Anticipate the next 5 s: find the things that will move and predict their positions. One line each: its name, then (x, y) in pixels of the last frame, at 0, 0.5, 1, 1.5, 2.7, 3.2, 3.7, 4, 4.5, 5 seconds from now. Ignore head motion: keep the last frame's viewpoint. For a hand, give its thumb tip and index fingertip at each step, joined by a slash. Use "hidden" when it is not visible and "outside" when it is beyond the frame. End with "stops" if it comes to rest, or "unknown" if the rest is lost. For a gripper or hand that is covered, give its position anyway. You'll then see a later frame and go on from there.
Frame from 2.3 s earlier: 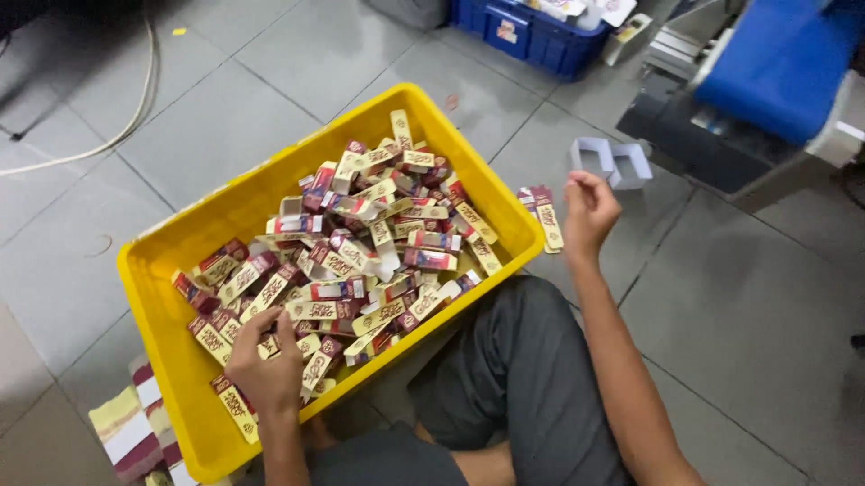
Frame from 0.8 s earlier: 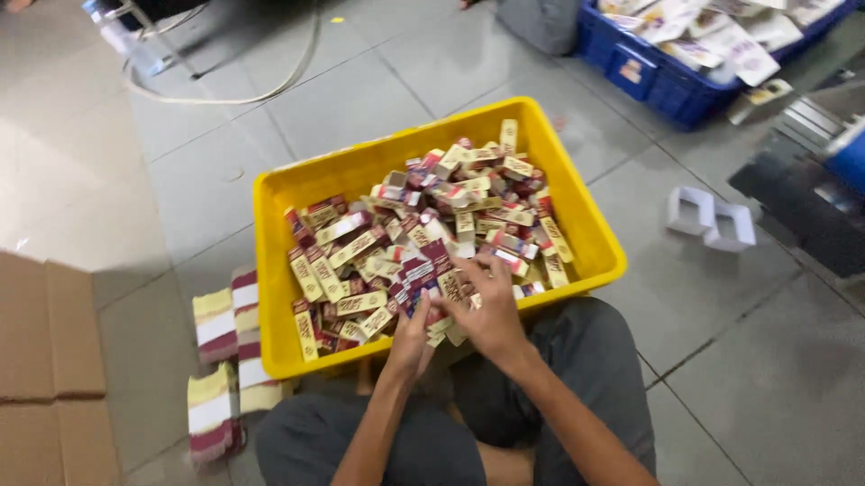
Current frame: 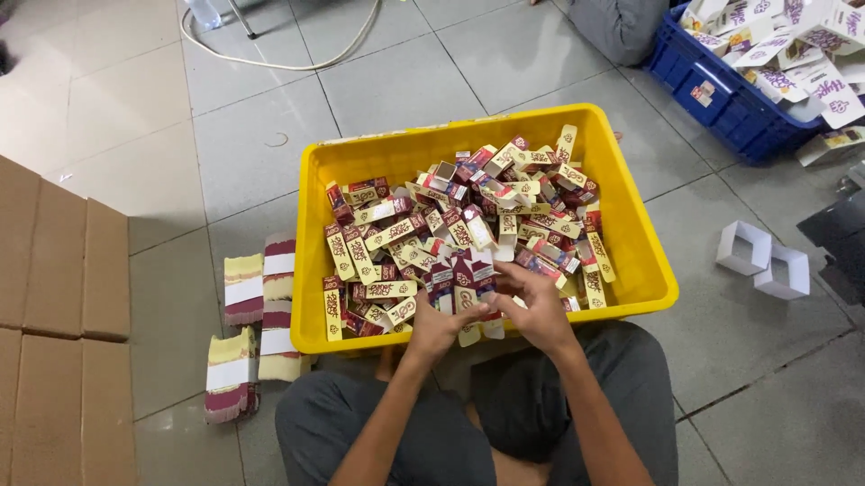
maroon and cream small carton: (470, 283) (570, 284) (639, 321) (702, 355) stops
maroon and cream small carton: hidden (443, 279) (456, 277) (447, 268) (451, 273) (508, 292) (757, 395) stops
maroon and cream small carton: hidden hidden hidden hidden hidden (447, 296) (450, 281) (454, 282) (468, 286) (461, 277)
left hand: (488, 309)/(473, 287) (456, 281)/(465, 282) (448, 279)/(452, 281) (443, 273)/(453, 280) (463, 292)/(453, 277) (466, 298)/(456, 290) (437, 276)/(447, 274) (450, 283)/(460, 298) (485, 310)/(473, 286) (477, 296)/(449, 280)
right hand: (492, 300)/(486, 265) (578, 269)/(582, 246) (691, 292)/(754, 287) (451, 293)/(464, 262) (473, 297)/(465, 298) (497, 281)/(503, 275) (637, 293)/(693, 266) (456, 305)/(478, 269) (480, 304)/(477, 276) (487, 299)/(479, 273)

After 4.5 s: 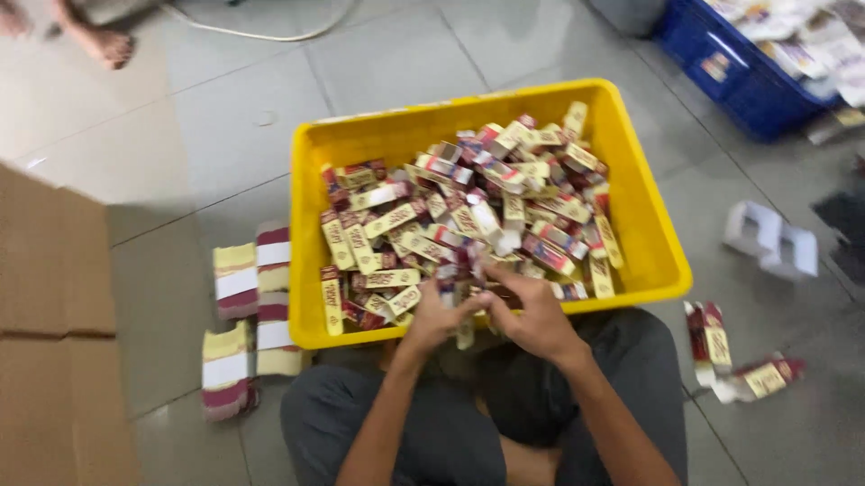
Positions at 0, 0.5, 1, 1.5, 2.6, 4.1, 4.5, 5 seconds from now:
maroon and cream small carton: (470, 277) (448, 270) (576, 255) hidden (679, 344) stops
maroon and cream small carton: hidden (427, 270) (461, 283) (468, 283) (460, 284) (469, 282) (464, 278) (463, 299)
left hand: (491, 303)/(476, 277) (481, 288)/(450, 271) (459, 270)/(466, 260) (446, 274)/(478, 250) (461, 283)/(461, 277) (472, 295)/(459, 257) (469, 291)/(451, 269) (465, 298)/(456, 283)
right hand: (485, 297)/(482, 268) (493, 292)/(484, 264) (590, 284)/(604, 239) (595, 291)/(611, 246) (467, 313)/(474, 263) (471, 299)/(470, 274) (449, 295)/(460, 286) (452, 309)/(468, 266)

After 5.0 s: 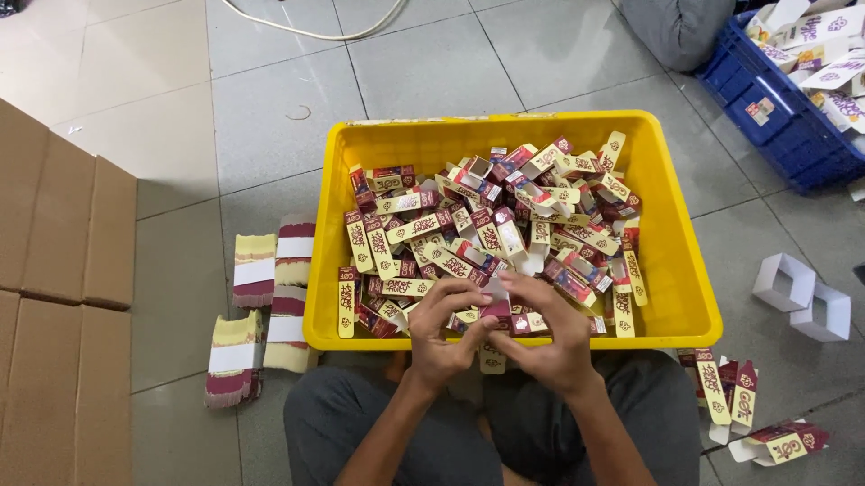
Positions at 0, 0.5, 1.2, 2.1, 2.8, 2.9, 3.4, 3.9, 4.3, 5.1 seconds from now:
maroon and cream small carton: (495, 317) (492, 341) (506, 316) (495, 305) (490, 304) (485, 308) (490, 317) (492, 318) (489, 309) (496, 318)
left hand: (498, 316)/(489, 300) (504, 326)/(500, 309) (517, 326)/(503, 302) (511, 324)/(495, 314) (504, 338)/(486, 314) (502, 340)/(487, 332) (504, 332)/(505, 337) (502, 330)/(501, 336) (500, 322)/(500, 327) (507, 330)/(506, 337)
right hand: (482, 326)/(504, 285) (504, 330)/(504, 311) (517, 326)/(517, 304) (517, 320)/(523, 302) (509, 313)/(513, 308) (506, 317)/(510, 312) (516, 311)/(520, 313) (518, 315)/(521, 317) (511, 313)/(513, 308) (525, 323)/(527, 315)

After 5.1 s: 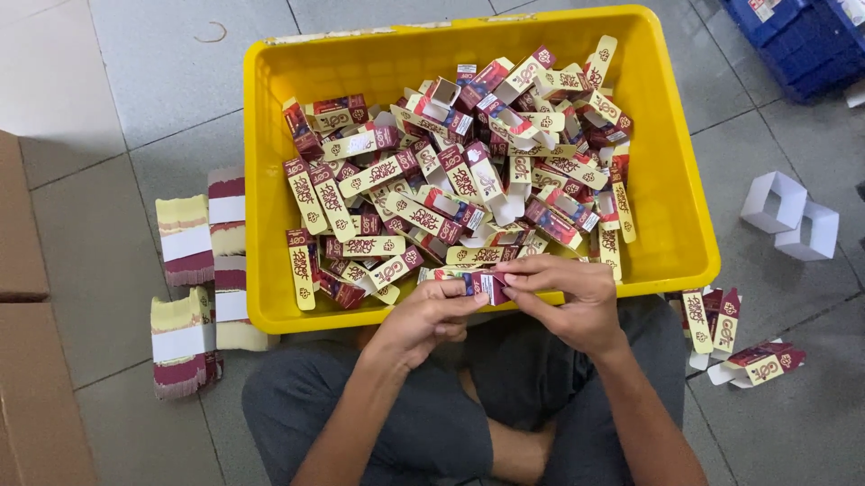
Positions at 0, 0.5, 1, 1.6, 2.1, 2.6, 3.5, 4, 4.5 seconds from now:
maroon and cream small carton: (470, 283) (473, 286) (468, 276) (460, 266) (463, 265) (474, 263) (470, 260) (473, 257) (481, 230)
left hand: (484, 295)/(482, 303) (486, 296)/(483, 304) (482, 283)/(476, 291) (479, 278)/(484, 281) (484, 284)/(490, 288) (494, 284)/(497, 294) (491, 281)/(496, 291) (491, 282)/(494, 295) (466, 278)/(462, 244)
right hand: (504, 289)/(507, 281) (507, 281)/(512, 294) (490, 281)/(495, 277) (500, 279)/(499, 270) (505, 286)/(506, 267) (514, 282)/(514, 266) (507, 283)/(511, 271) (510, 282)/(511, 274) (514, 270)/(551, 226)

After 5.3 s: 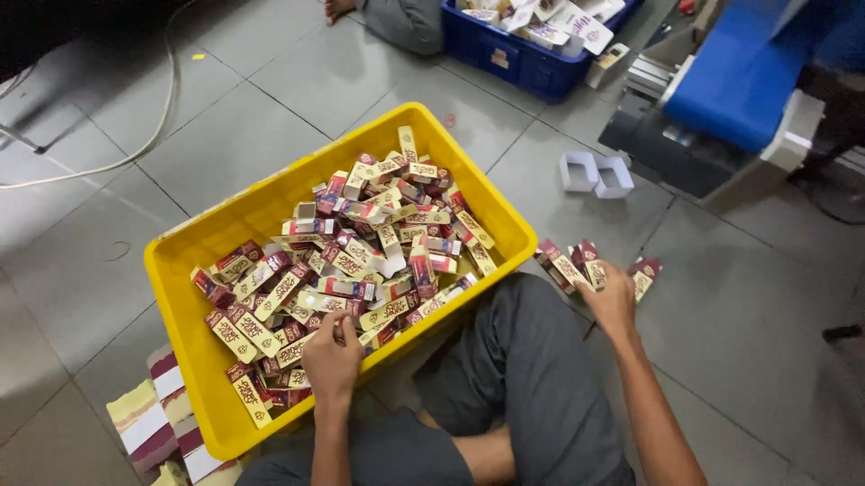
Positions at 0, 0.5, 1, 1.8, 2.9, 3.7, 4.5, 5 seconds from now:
maroon and cream small carton: (562, 266) (560, 260) (351, 258) (338, 280) (346, 288) (344, 296) (321, 297) (317, 306)
left hand: (345, 322)/(347, 312) (351, 325)/(354, 319) (360, 302)/(334, 277) (334, 304)/(333, 274) (338, 303)/(321, 278) (335, 304)/(336, 287) (328, 315)/(316, 300) (333, 326)/(320, 331)
right hand: (577, 284)/(598, 263) (563, 272)/(575, 261) (375, 275)/(377, 247) (341, 290)/(337, 268) (345, 298)/(338, 282) (348, 297)/(340, 285) (331, 302)/(327, 294) (338, 316)/(329, 311)

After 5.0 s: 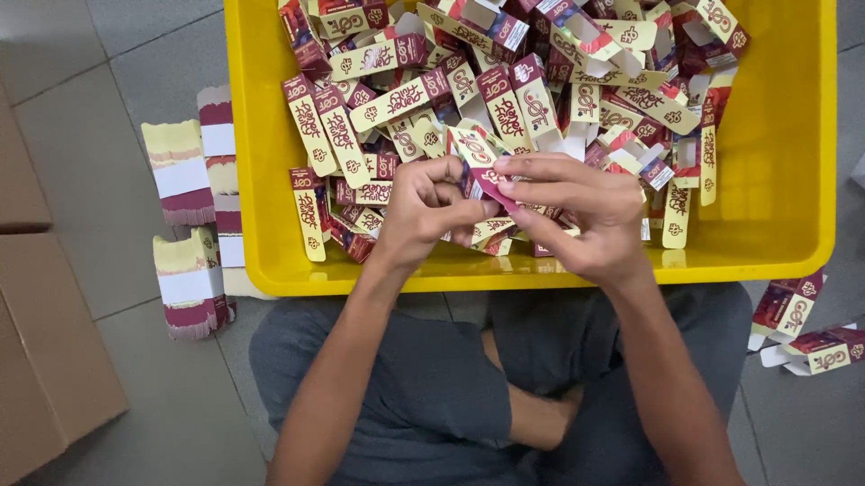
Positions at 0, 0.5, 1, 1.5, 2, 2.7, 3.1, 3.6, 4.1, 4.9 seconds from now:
maroon and cream small carton: (482, 167) (487, 176) (488, 189) (491, 183) (496, 184) (502, 183) (497, 186) (498, 177) (500, 180) (573, 140)
left hand: (491, 212)/(468, 205) (504, 215)/(499, 220) (498, 198)/(516, 203) (496, 189)/(507, 201) (492, 185)/(497, 205) (502, 180)/(499, 211) (491, 185)/(492, 209) (487, 177)/(486, 203) (490, 179)/(498, 196) (436, 190)/(442, 161)
right hand: (512, 209)/(505, 196) (508, 208)/(510, 199) (525, 197)/(523, 194) (519, 190)/(523, 178) (528, 179)/(529, 175) (523, 178)/(534, 187) (524, 192)/(528, 195) (521, 191)/(521, 184) (519, 199)/(523, 192) (571, 181)/(623, 113)

